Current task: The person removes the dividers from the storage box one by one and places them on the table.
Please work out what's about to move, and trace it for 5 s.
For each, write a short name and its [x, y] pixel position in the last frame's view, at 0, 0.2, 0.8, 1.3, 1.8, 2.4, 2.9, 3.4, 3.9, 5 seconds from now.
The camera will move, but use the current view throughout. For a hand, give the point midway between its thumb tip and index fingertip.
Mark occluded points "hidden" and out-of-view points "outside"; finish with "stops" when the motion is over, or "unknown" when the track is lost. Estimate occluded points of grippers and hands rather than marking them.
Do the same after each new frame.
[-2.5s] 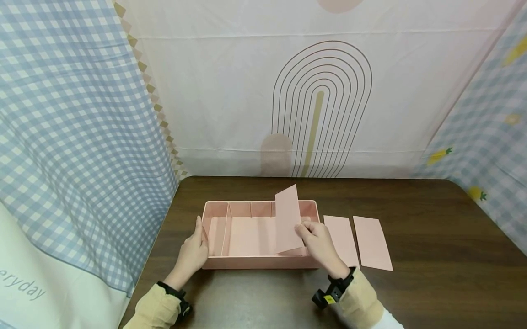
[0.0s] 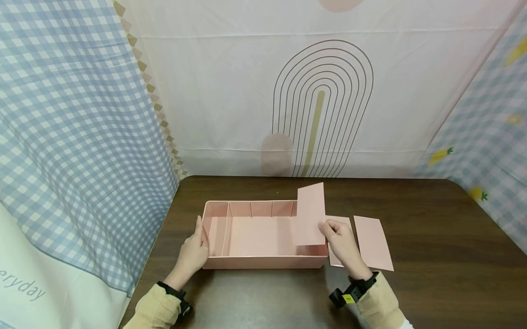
pink plastic divider: [310, 215] [312, 214] [317, 212] [322, 211] [325, 211] [331, 212] [334, 213] [338, 211] [342, 211] [351, 211]
right hand: [326, 230] [327, 229] [332, 228] [335, 226] [338, 224] [344, 223] [350, 227] [354, 226] [357, 226] [365, 219]

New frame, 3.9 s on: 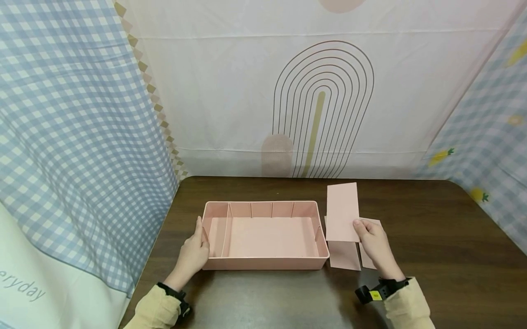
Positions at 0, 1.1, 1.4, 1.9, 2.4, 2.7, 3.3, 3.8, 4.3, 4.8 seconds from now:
pink plastic divider: [343, 212] [351, 212] [354, 213] [357, 214] [361, 216] [362, 217] [368, 219] [372, 220] [376, 222] [379, 223]
right hand: [358, 227] [366, 220] [369, 221] [372, 220] [374, 225] [377, 228] [383, 231] [387, 230] [392, 231] [395, 234]

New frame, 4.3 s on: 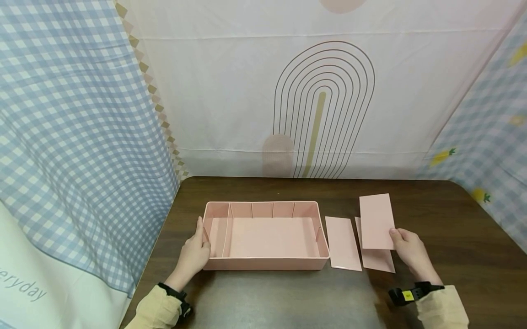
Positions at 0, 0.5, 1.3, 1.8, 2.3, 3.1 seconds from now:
pink plastic divider: [377, 222] [380, 224] [390, 228] [396, 231] [400, 233] [404, 237]
right hand: [393, 231] [397, 235] [407, 236] [413, 237] [419, 238] [422, 241]

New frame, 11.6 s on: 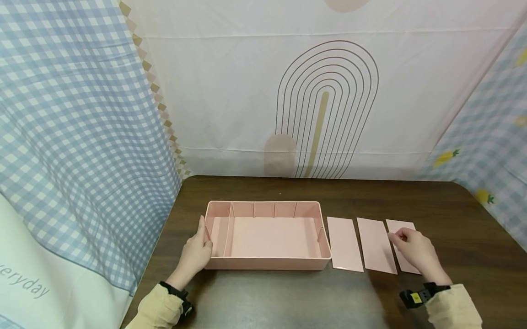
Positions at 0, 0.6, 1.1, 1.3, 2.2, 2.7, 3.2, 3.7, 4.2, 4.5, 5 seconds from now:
right hand: [393, 237] [384, 237] [379, 233] [377, 233] [369, 229] [363, 228] [356, 228] [350, 228] [345, 228] [342, 228] [335, 231]

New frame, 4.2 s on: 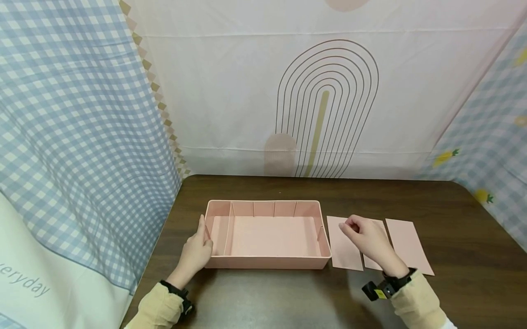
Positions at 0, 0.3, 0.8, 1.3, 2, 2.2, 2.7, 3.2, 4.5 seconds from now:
right hand: [345, 228] [341, 227] [335, 231] [326, 233] [320, 236] [319, 236] [317, 237] [313, 238] [296, 242]

